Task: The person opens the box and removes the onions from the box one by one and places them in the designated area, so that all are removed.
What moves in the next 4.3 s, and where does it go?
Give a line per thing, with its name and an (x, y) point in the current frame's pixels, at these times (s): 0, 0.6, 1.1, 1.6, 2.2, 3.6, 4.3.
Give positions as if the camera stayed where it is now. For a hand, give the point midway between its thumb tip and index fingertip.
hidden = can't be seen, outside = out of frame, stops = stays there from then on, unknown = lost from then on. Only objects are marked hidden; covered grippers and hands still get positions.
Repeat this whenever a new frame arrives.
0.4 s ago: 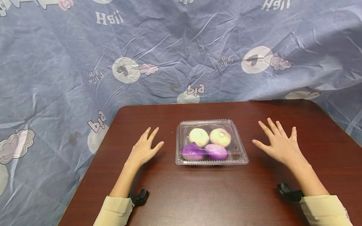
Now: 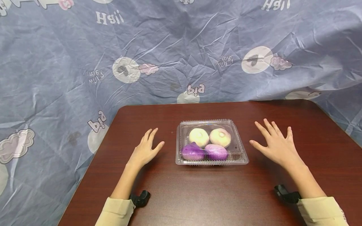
left hand: (164, 135) (167, 136) (170, 138) (175, 139) (178, 140) (182, 142) (182, 143)
right hand: (257, 131) (252, 133) (244, 135) (233, 140) (216, 145) (185, 155) (184, 155)

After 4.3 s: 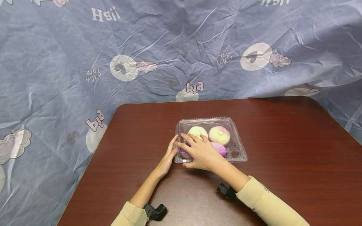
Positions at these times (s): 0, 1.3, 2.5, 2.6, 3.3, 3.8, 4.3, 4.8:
left hand: (181, 141) (181, 141) (186, 149) stops

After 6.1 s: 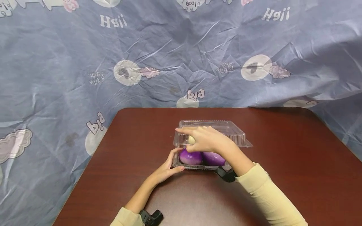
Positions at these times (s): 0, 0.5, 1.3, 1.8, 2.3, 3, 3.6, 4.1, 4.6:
clear plastic box's hinged lid: (212, 130) (211, 125) (209, 114) (209, 110) (208, 108) (206, 104) (205, 117) stops
right hand: (186, 139) (195, 128) (229, 110) (242, 104) (241, 108) (236, 121) (233, 126) (237, 126) (246, 121)

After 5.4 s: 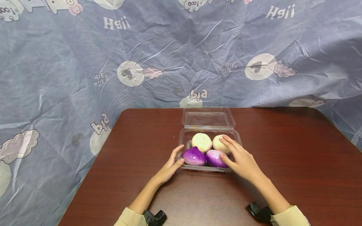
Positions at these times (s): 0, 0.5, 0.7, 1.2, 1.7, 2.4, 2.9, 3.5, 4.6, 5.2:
oval purple onion: (217, 159) (217, 159) (217, 159) (218, 158) (221, 153) (236, 141) (250, 134) (258, 135) (258, 139) (255, 137)
right hand: (225, 147) (218, 154) (217, 156) (217, 157) (222, 153) (238, 140) (252, 133) (259, 135) (258, 138) (257, 134)

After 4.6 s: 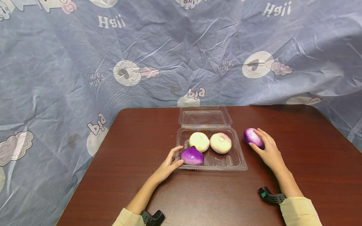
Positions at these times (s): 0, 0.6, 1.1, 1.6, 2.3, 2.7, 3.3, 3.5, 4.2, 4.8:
white onion with pink tinge: (221, 143) (221, 143) (221, 143) (221, 143) (220, 143) (219, 143) (223, 142) (227, 139) (252, 126) (267, 123)
right hand: (256, 136) (254, 132) (236, 134) (219, 138) (217, 144) (217, 144) (221, 144) (225, 141) (251, 125) (266, 121)

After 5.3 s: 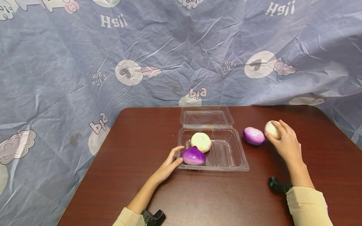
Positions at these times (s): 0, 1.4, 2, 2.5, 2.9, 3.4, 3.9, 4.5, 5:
right hand: (274, 127) (273, 132) (260, 127) (237, 133) (218, 139) (201, 145) (193, 149) (191, 155) (193, 153)

